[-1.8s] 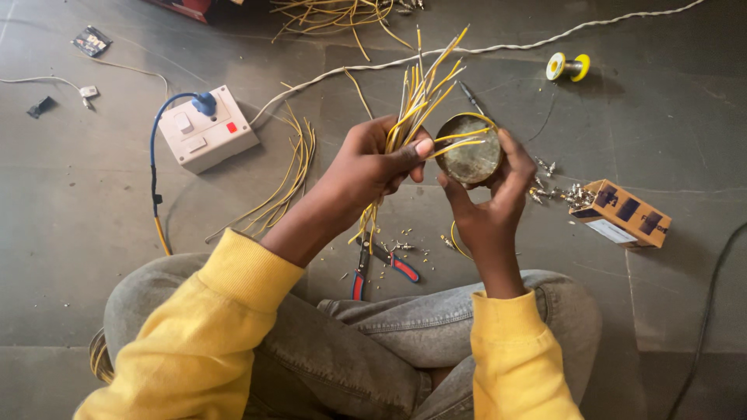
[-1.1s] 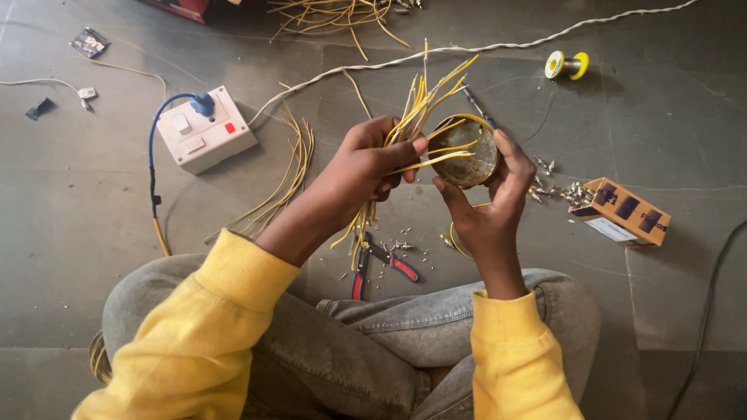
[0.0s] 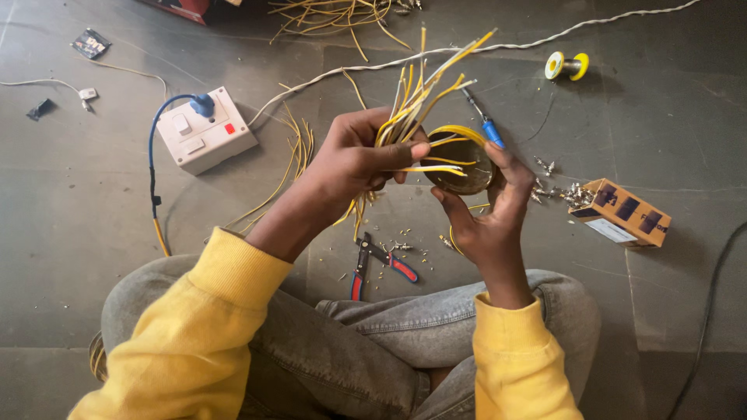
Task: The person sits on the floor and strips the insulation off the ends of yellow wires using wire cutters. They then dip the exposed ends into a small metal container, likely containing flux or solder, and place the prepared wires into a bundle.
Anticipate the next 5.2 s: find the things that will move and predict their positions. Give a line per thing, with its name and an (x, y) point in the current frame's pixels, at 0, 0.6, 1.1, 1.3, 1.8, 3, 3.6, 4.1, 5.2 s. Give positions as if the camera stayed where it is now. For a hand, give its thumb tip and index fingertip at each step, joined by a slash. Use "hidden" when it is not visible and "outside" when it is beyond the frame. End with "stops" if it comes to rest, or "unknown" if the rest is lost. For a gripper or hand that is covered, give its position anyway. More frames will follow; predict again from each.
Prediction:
round metal tin: (459, 161) (476, 153) (472, 152) (471, 153) (480, 152) (481, 148) (488, 151) (474, 157) (472, 156)
bundle of yellow and white wires: (385, 145) (389, 148) (390, 153) (398, 157) (397, 160) (394, 156) (389, 157) stops
left hand: (424, 150)/(420, 151) (423, 144)/(412, 167) (426, 151)/(413, 174) (436, 156)/(426, 179) (425, 168)/(421, 186) (424, 170)/(413, 184) (423, 162)/(384, 182) (415, 158)/(396, 180) (424, 150)/(415, 173)
right hand: (435, 191)/(493, 149) (450, 184)/(514, 144) (447, 183)/(510, 143) (445, 183)/(506, 144) (448, 182)/(518, 144) (452, 177)/(518, 133) (460, 182)/(529, 148) (448, 189)/(515, 149) (450, 186)/(506, 150)

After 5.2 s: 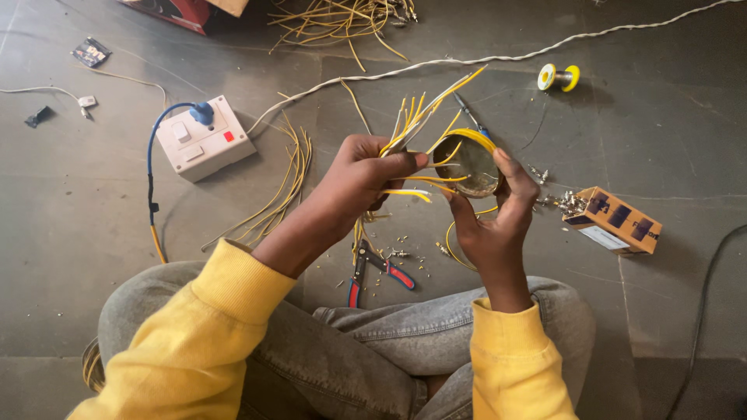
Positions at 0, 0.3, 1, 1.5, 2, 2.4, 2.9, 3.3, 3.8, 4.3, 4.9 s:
round metal tin: (468, 165) (467, 162) (489, 155) (488, 154) (472, 163) (469, 164) (468, 166) (457, 178) (469, 171) (471, 165) (477, 161)
bundle of yellow and white wires: (383, 161) (388, 165) (399, 167) (399, 168) (398, 167) (398, 167) (392, 168) (390, 169) (395, 174) (383, 163) (368, 134)
left hand: (422, 158)/(413, 181) (429, 169)/(413, 189) (429, 157)/(410, 179) (430, 171)/(420, 182) (427, 164)/(417, 195) (432, 168)/(431, 185) (426, 173)/(418, 195) (423, 172)/(422, 188) (429, 181)/(426, 196) (420, 163)/(411, 181) (392, 131)/(379, 140)
right hand: (447, 194)/(501, 158) (447, 190)/(497, 156) (459, 184)/(527, 149) (459, 180)/(526, 140) (448, 195)/(510, 156) (444, 197)/(507, 154) (447, 202)/(508, 158) (438, 211)/(492, 162) (443, 200)/(499, 150) (448, 197)/(506, 145) (452, 191)/(512, 147)

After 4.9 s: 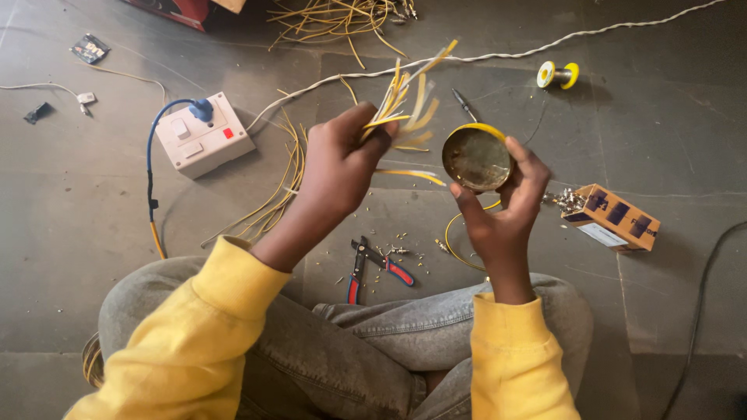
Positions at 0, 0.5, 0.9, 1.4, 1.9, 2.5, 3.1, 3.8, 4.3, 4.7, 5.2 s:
round metal tin: (477, 157) (442, 169) (429, 173) (439, 172) (437, 171) (434, 176) (433, 167) (429, 175) (422, 177) (427, 179) (434, 182)
bundle of yellow and white wires: (368, 131) (348, 125) (359, 131) (346, 116) (260, 80) (273, 110) (281, 159) (267, 118) (283, 134) (275, 124) (258, 83)
left hand: (392, 127)/(380, 136) (356, 122)/(345, 120) (375, 124)/(364, 132) (361, 109)/(346, 114) (278, 64)/(279, 91) (278, 97)/(269, 109) (300, 146)/(292, 140) (282, 120)/(276, 128) (295, 135)/(278, 128) (278, 121)/(270, 122) (278, 91)/(297, 93)
right hand: (452, 188)/(512, 144) (423, 197)/(475, 159) (406, 198)/(459, 159) (416, 198)/(465, 150) (415, 199)/(463, 149) (414, 205)/(458, 153) (413, 195)/(457, 144) (416, 203)/(448, 151) (410, 204)/(442, 151) (411, 205)/(444, 154) (412, 209)/(456, 154)

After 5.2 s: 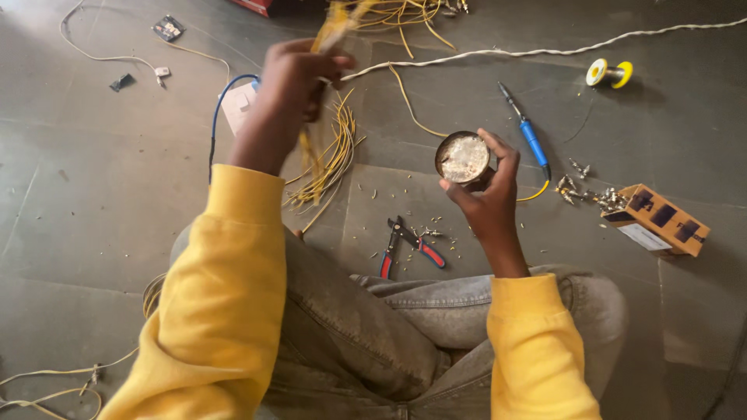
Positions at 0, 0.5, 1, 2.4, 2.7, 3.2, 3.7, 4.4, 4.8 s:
round metal tin: (463, 159) (465, 148) (459, 154) (473, 151) (475, 151) (499, 143) (498, 145) (487, 148) (469, 154)
bundle of yellow and white wires: (321, 58) (410, 125) (414, 136) (419, 139) (422, 140) (420, 140) (336, 88) (423, 131) (423, 142)
left hand: (336, 66)/(351, 69) (437, 133)/(430, 139) (436, 146)/(429, 152) (449, 147)/(445, 148) (457, 151)/(450, 152) (455, 149)/(445, 151) (357, 87)/(330, 83) (439, 130)/(442, 146) (450, 139)/(442, 143)
right hand: (441, 183)/(485, 133) (437, 175)/(494, 127) (432, 180)/(483, 131) (445, 179)/(503, 130) (447, 178)/(503, 127) (468, 171)/(530, 128) (469, 172)/(530, 130) (458, 176)/(517, 130) (440, 182)/(497, 131)

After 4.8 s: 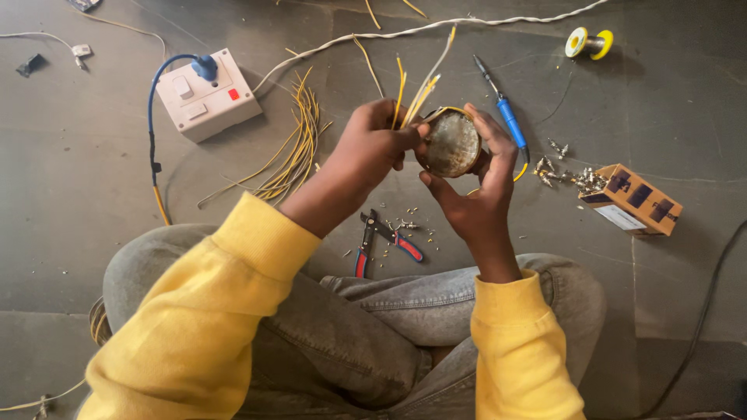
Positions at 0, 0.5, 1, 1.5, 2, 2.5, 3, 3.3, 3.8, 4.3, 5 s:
round metal tin: (449, 142) (448, 144) (458, 143) (445, 148) (447, 151) (458, 144) (489, 131) (486, 130) (461, 140) (453, 145) (453, 148)
bundle of yellow and white wires: (398, 128) (403, 131) (412, 141) (399, 121) (402, 138) (387, 122) (388, 119) (400, 114) (402, 139) (401, 135) (397, 135)
left hand: (428, 125)/(418, 129) (432, 132)/(420, 134) (445, 142)/(431, 147) (425, 131)/(422, 135) (438, 146)/(435, 142) (420, 129)/(413, 126) (421, 117)/(415, 127) (416, 103)/(427, 127) (435, 143)/(430, 139) (426, 148)/(424, 144) (434, 140)/(428, 134)
right hand: (418, 174)/(480, 116) (416, 177)/(476, 120) (425, 174)/(486, 118) (419, 182)/(473, 127) (420, 180)/(470, 127) (435, 181)/(495, 119) (465, 161)/(528, 112) (459, 162)/(524, 112) (429, 175)/(494, 116) (422, 178)/(484, 118) (424, 181)/(483, 124)

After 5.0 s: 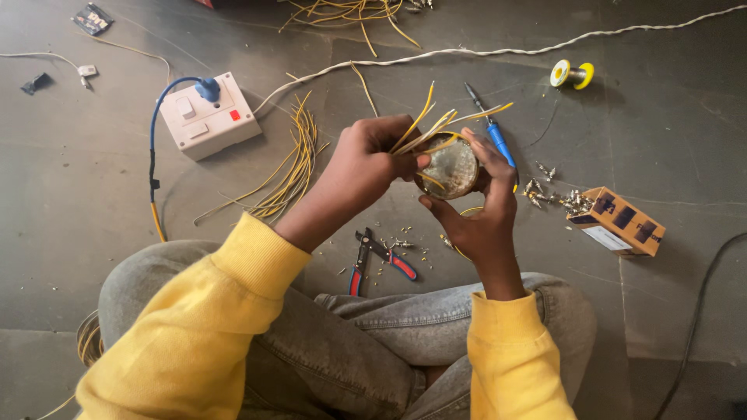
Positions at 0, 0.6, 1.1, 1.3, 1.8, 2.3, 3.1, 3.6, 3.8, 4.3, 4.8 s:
round metal tin: (448, 166) (438, 170) (455, 162) (457, 161) (454, 161) (445, 166) (454, 161) (437, 178) (439, 177) (452, 169) (456, 165)
left hand: (430, 158)/(424, 153) (425, 159)/(411, 153) (432, 151)/(422, 168) (430, 148)/(423, 163) (425, 159)/(413, 151) (421, 152)/(417, 153) (424, 163)/(429, 164) (411, 149)/(411, 162) (415, 153)/(420, 158) (431, 166)/(434, 168) (432, 151)/(426, 178)
right hand: (419, 198)/(477, 144) (410, 200)/(461, 146) (425, 189)/(484, 139) (428, 188)/(487, 139) (426, 191)/(484, 140) (419, 196)/(472, 146) (426, 191)/(483, 141) (415, 208)/(461, 157) (417, 208)/(461, 157) (427, 199)/(478, 145) (429, 199)/(486, 146)

